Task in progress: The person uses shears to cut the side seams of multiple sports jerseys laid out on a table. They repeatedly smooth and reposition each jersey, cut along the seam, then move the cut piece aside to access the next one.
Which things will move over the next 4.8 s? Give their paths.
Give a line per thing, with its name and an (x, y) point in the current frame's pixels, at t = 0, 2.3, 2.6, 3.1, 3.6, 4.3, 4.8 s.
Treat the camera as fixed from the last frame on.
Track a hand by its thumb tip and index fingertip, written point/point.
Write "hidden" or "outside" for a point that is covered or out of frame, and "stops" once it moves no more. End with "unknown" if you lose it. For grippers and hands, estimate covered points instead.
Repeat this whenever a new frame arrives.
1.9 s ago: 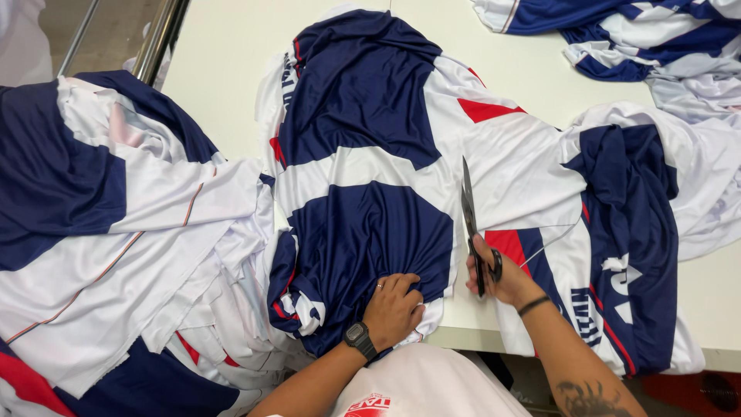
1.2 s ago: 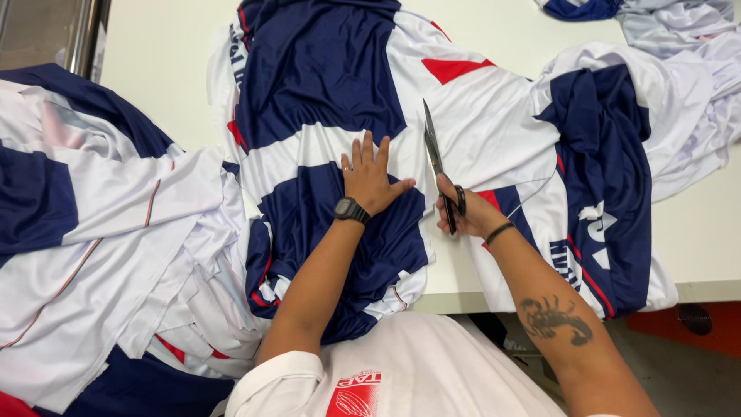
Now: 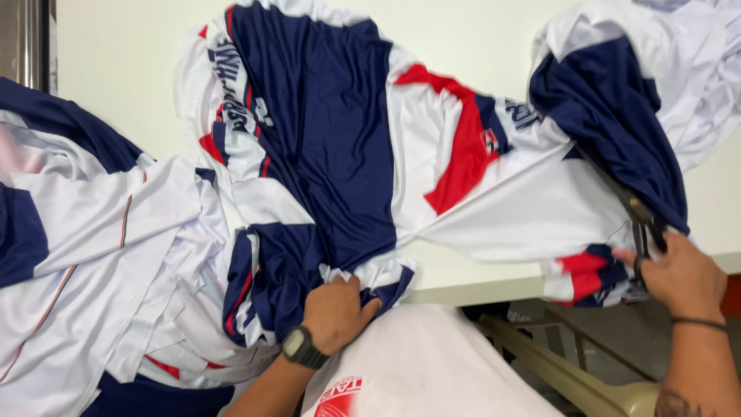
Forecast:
black-handled shears: (639, 212) outside (520, 242) (488, 284) (485, 282) (468, 242) (448, 201)
navy and white lettered jersey piece: (313, 162) (348, 129) (323, 162) (322, 179) (324, 180) (321, 179) (317, 179)
navy, red and white jersey fabric printed 1st: (556, 162) (569, 80) (570, 139) stops
left hand: (379, 304)/(351, 285) (369, 54)/(360, 20) (412, 267)/(409, 210) (413, 305)/(420, 255) (431, 287)/(418, 247) (423, 232)/(385, 167) (418, 229)/(372, 170)
right hand: (607, 256)/(652, 247) outside (536, 293)/(513, 279) (493, 312)/(485, 320) (487, 309)/(486, 326) (467, 268)/(479, 287) (440, 218)/(453, 239)

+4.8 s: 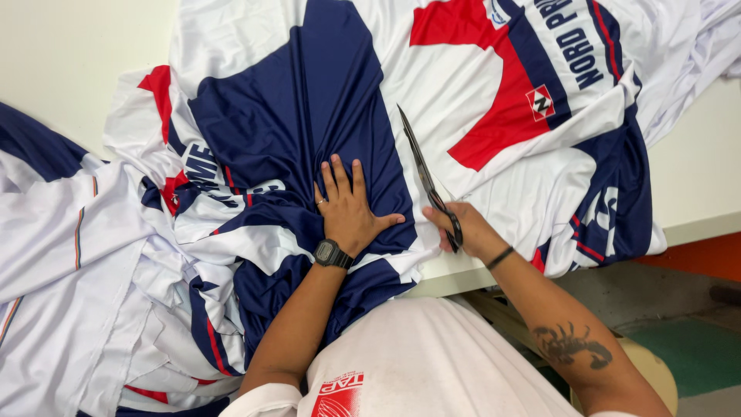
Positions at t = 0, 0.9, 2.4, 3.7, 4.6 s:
black-handled shears: (432, 191) (410, 131) (352, 26) (373, 22) (439, 61)
navy and white lettered jersey piece: (295, 174) (295, 176) (284, 162) outside outside
left hand: (403, 220)/(352, 162) (396, 229)/(350, 171) (388, 256)/(343, 201) outside outside
right hand: (426, 209)/(438, 228) (410, 135)/(416, 168) (336, 14)/(358, 55) (356, 18)/(364, 37) (419, 97)/(424, 101)

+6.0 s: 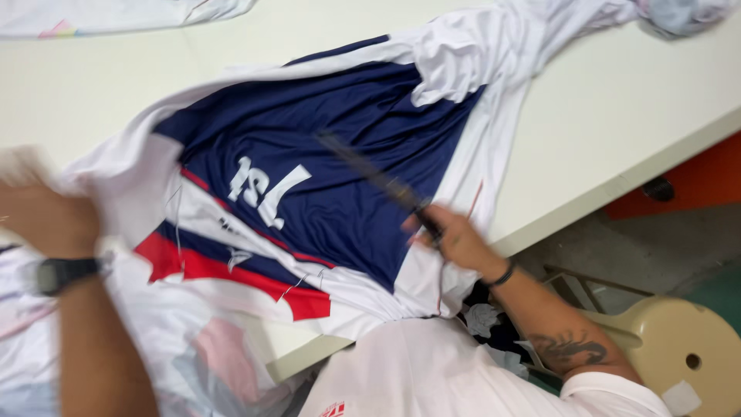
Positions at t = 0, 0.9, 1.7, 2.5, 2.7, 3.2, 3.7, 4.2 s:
black-handled shears: (399, 193) (436, 142) (458, 122) (493, 48) (520, 87) (486, 297) (456, 268) (464, 277)
navy, red and white jersey fabric printed 1st: (318, 185) (269, 176) (307, 157) (229, 141) (244, 147) (246, 165) (247, 181) (249, 182)
left hand: (114, 180)/(53, 142) (310, 281)/(293, 244) (300, 224)/(304, 211) (185, 267)/(189, 253) (270, 307)/(255, 264) (393, 233)/(391, 214) (402, 254)/(406, 246) (402, 252)/(403, 247)
right hand: (431, 222)/(413, 212) (454, 167)/(461, 147) (465, 146)/(479, 140) (484, 94)/(500, 83) (505, 131)/(523, 121) (502, 329)/(492, 333) (465, 292)/(471, 305) (473, 306)/(490, 318)

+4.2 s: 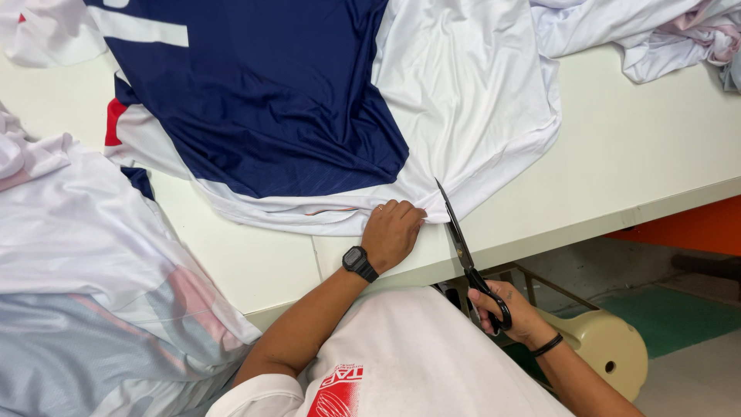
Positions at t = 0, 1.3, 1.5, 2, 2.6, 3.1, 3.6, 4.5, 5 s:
black-handled shears: (467, 261) (436, 180) (429, 171) (425, 173) (440, 220) (515, 173) (471, 249) (435, 201) (429, 163)
navy, red and white jersey fabric printed 1st: (272, 93) (271, 72) (273, 62) (263, 56) (257, 58) (260, 76) (275, 100) (265, 89) (276, 71)
left hand: (420, 222)/(423, 217) (407, 260)/(409, 256) (409, 271)/(409, 264) (323, 120)/(252, 73) (301, 133)/(232, 92) (302, 155)/(243, 114) (393, 286)/(387, 279) (377, 177)/(359, 133) (354, 162)/(312, 106)
right hand: (470, 292)/(479, 305) (445, 198)/(440, 221) (425, 188)/(438, 210) (435, 183)/(427, 212) (451, 238)/(445, 259) (514, 209)/(539, 183) (477, 285)/(461, 289) (435, 216)/(431, 241) (419, 168)/(424, 194)

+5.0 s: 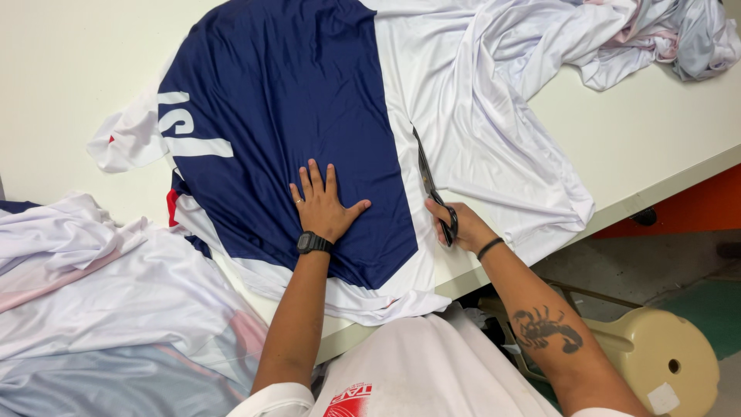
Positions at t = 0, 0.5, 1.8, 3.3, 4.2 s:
black-handled shears: (432, 191) (422, 158) (468, 142) (485, 121) (535, 84)
navy, red and white jersey fabric printed 1st: (295, 145) (295, 145) (296, 145) (306, 211) (320, 148)
left hand: (369, 203)/(327, 165) (369, 210)/(324, 172) (352, 191)/(320, 169) (295, 167)/(292, 175) (331, 157)/(307, 122)
right hand: (424, 197)/(434, 219) (407, 156)/(418, 182) (462, 182)/(489, 178) (503, 146)/(499, 124) (526, 127)/(532, 122)

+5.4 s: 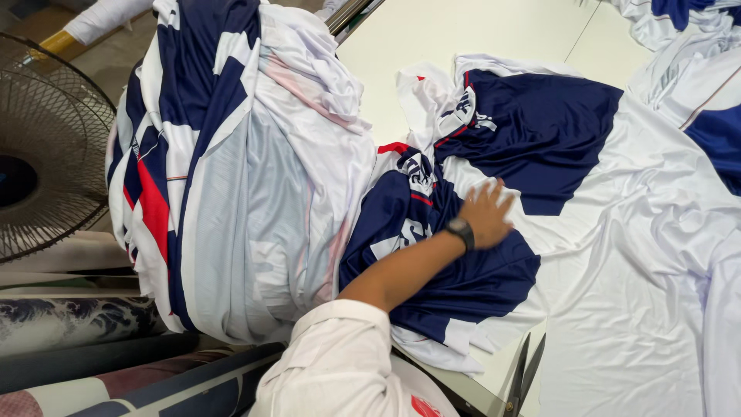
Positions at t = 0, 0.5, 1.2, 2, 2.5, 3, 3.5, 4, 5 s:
black-handled shears: (516, 388) outside (536, 386) (560, 333) (573, 315) (580, 288) (586, 267) (590, 252) outside
navy, red and white jersey fabric printed 1st: (486, 197) (481, 216) (481, 216) (481, 216) (481, 216) (481, 216) (481, 216) (481, 216) (502, 223)
left hand: (515, 226)/(515, 190) (504, 347)/(518, 298) (504, 367)/(520, 306) (498, 378)/(516, 322) (498, 378)/(516, 322) (498, 377)/(514, 320) (485, 387)/(505, 330) (481, 387)/(500, 328) (498, 287)/(510, 258)
right hand: (513, 384)/(495, 389) outside (533, 399)/(508, 415) (559, 338)/(534, 361) (574, 316)/(549, 342) (583, 284)/(557, 313) (590, 259)/(560, 289) (596, 244)/(563, 273) outside

